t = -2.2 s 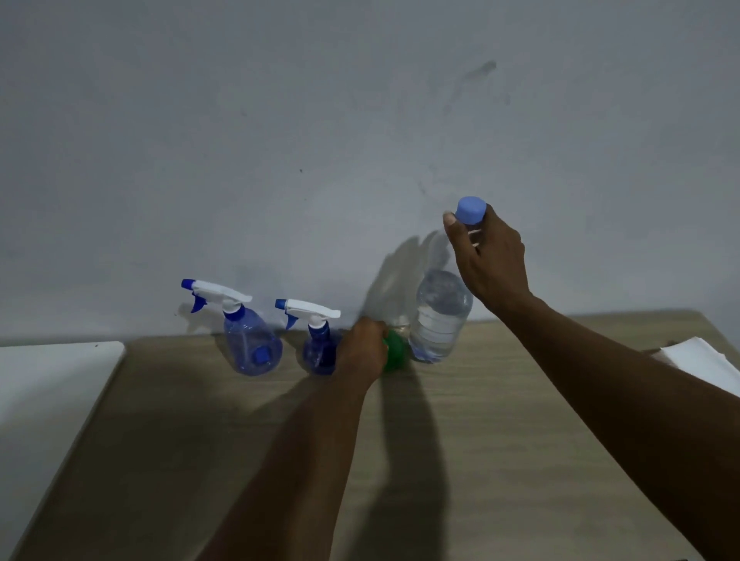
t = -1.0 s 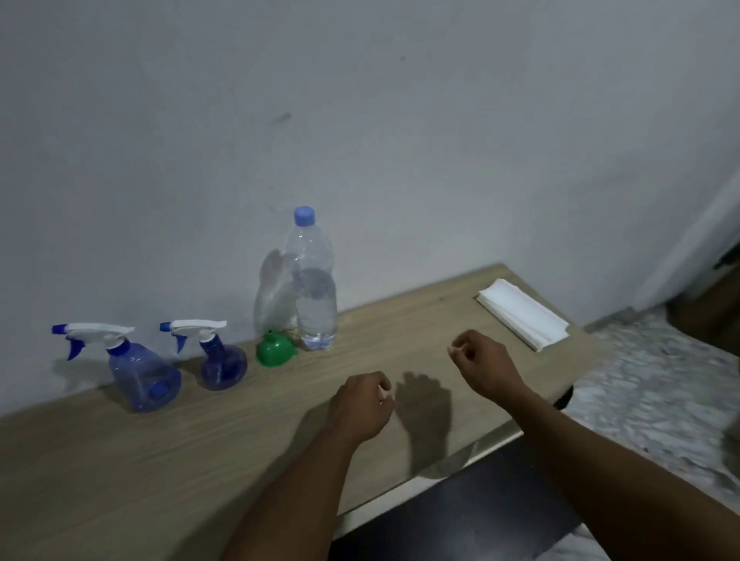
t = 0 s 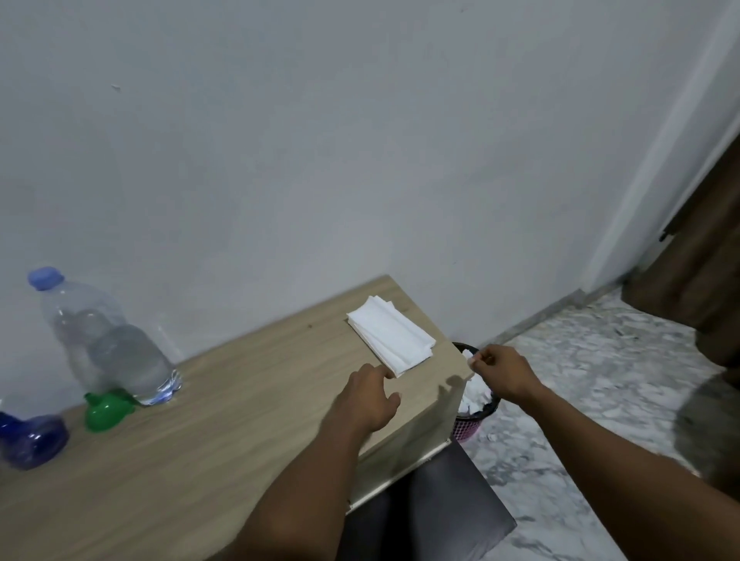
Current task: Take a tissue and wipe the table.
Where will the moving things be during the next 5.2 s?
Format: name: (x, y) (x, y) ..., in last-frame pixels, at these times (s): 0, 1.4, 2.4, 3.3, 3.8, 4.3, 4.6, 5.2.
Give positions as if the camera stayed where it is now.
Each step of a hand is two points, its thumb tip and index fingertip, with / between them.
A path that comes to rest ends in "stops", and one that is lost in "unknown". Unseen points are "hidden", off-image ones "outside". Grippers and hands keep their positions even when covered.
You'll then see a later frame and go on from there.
white paper tissue: (392, 334) (392, 334) (392, 334) (384, 324) (379, 330) (381, 324) (378, 319) (367, 323)
left hand: (401, 393)/(391, 375) (404, 365)/(391, 352) (398, 369)/(393, 355) (389, 350)/(380, 343) (379, 341)/(383, 347) (373, 319)/(376, 323) (366, 304)/(369, 307) (339, 301)/(344, 307)
right hand: (472, 360)/(473, 369) (420, 318)/(425, 323) (406, 344)/(410, 346) (401, 327)/(407, 335) (417, 331)/(405, 333) (404, 358)/(408, 340) (408, 351)/(409, 339) (409, 346)/(416, 350)

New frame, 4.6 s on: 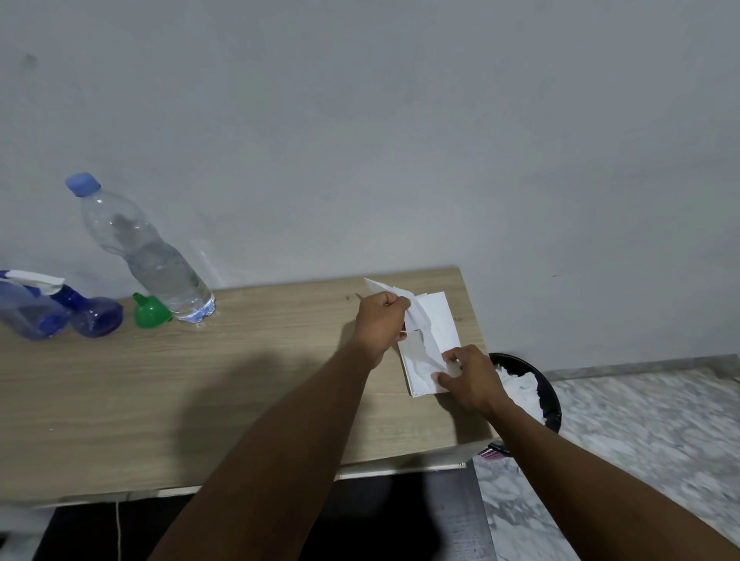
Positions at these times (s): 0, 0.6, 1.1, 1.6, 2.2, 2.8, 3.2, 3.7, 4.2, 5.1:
white paper tissue: (417, 323) (402, 323) (394, 324) (387, 319) (354, 344) (264, 366) (149, 374) (117, 390) (77, 402) (7, 346)
left hand: (404, 304)/(406, 310) (372, 291)/(377, 299) (354, 291)/(359, 296) (356, 276)/(356, 279) (339, 307)/(333, 302) (216, 372)/(209, 328) (94, 395)/(103, 357) (49, 399)/(44, 395) outside outside
right hand: (437, 374)/(446, 359) (442, 367)/(448, 375) (449, 364)/(446, 368) (434, 374)/(439, 373) (397, 307)/(389, 310) (279, 319)/(270, 311) (154, 339)/(156, 322) (119, 355)/(123, 360) (81, 386)/(79, 380) (31, 358)/(26, 352)

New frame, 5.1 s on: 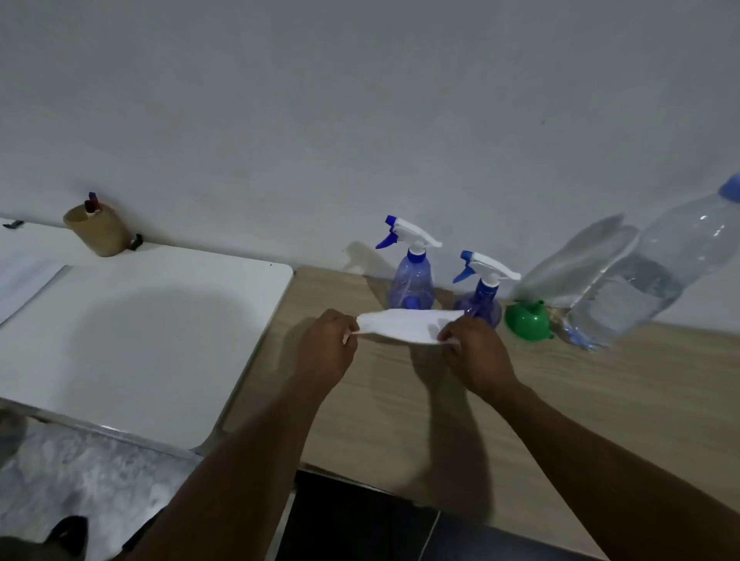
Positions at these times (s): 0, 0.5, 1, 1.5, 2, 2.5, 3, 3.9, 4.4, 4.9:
white paper tissue: (405, 325) (408, 346) (425, 345) (520, 383) (557, 398) (413, 410) (419, 451) (506, 499) (324, 433) (442, 492)
left hand: (352, 341)/(353, 332) (336, 375)/(333, 361) (340, 373)/(336, 351) (372, 399)/(364, 378) (367, 392)/(362, 365) (303, 435)/(312, 409) (323, 459)/(333, 425) (336, 504)/(346, 459) (247, 479)/(258, 437) (330, 511)/(338, 489)
right hand: (447, 350)/(441, 341) (369, 373)/(367, 341) (378, 361)/(386, 325) (472, 381)/(489, 353) (507, 385)/(532, 361) (360, 394)/(401, 377) (393, 505)/(385, 448) (438, 477)/(487, 463) (284, 476)/(298, 420) (427, 535)/(407, 481)

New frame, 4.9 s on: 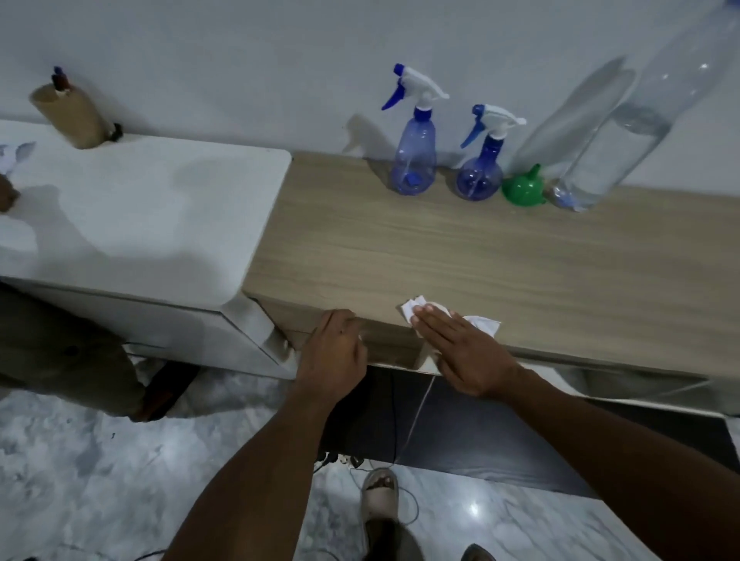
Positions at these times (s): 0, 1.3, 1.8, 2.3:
white paper tissue: (450, 319) outside outside outside
left hand: (355, 340)/(359, 328) outside outside outside
right hand: (438, 353)/(420, 315) outside outside outside

